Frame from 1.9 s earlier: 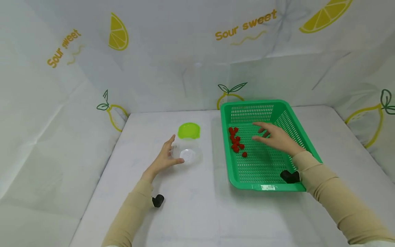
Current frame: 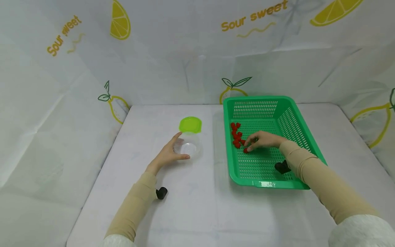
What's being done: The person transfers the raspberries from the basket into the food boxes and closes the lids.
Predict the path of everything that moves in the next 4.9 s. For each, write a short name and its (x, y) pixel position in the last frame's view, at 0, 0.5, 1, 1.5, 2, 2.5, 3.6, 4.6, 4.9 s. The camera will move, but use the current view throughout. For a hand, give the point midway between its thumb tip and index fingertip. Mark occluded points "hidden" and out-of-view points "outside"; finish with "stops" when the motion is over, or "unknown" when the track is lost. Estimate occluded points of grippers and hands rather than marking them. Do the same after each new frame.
red raspberry: (246, 150) (245, 151) (245, 150) (244, 151) (243, 148) (241, 138) (212, 121) (190, 125) (190, 127)
right hand: (251, 149) (251, 149) (251, 150) (249, 150) (249, 147) (247, 138) (217, 120) (194, 124) (194, 126)

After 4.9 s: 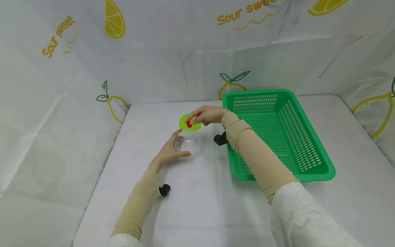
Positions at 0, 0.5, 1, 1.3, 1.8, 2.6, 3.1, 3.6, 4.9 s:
red raspberry: (189, 124) (189, 130) (191, 136) (191, 137) (192, 138) (195, 147) stops
right hand: (193, 123) (192, 129) (195, 135) (195, 137) (195, 137) (194, 132) (197, 124) (215, 116) (250, 128)

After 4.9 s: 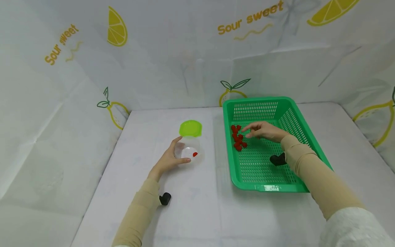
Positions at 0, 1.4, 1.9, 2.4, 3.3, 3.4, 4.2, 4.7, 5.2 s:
red raspberry: (244, 145) (244, 144) (243, 144) (244, 143) (240, 135) (239, 135) (225, 130) (212, 127) (203, 127)
right hand: (250, 135) (249, 145) (249, 145) (249, 144) (247, 136) (246, 135) (232, 131) (218, 127) (207, 126)

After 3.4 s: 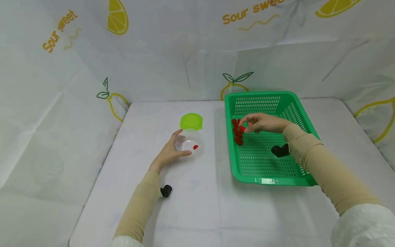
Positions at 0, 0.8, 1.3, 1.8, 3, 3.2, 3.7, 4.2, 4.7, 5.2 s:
red raspberry: (241, 129) (228, 124) (214, 121) (205, 120) (191, 131) (192, 133) (195, 136) (195, 138) (196, 144) (196, 144)
right hand: (248, 130) (234, 125) (221, 121) (209, 120) (195, 131) (197, 134) (200, 137) stops

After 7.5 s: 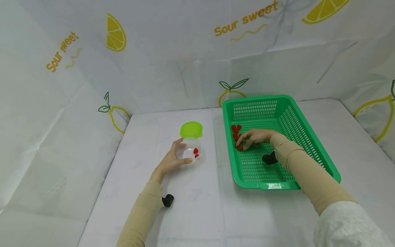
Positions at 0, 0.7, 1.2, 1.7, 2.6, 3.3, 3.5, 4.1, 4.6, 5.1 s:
red raspberry: (240, 148) (240, 147) (240, 148) (241, 148) (241, 140) (231, 129) (223, 128) (201, 127) (191, 130) (189, 140)
right hand: (245, 147) (245, 148) (245, 148) (245, 147) (247, 139) (237, 129) (229, 127) (206, 125) (196, 129) (194, 139)

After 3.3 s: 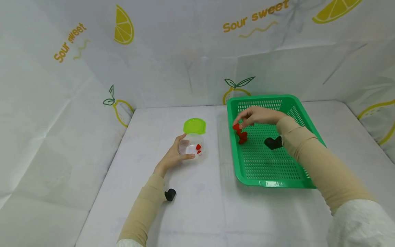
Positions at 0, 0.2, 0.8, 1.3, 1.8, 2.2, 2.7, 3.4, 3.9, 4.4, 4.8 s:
red raspberry: (236, 127) (228, 126) (206, 124) (196, 126) (193, 136) (194, 140) (195, 145) stops
right hand: (242, 127) (234, 125) (211, 122) (200, 126) (198, 135) (198, 139) (198, 137) (199, 138) (201, 129) (219, 121) (238, 122)

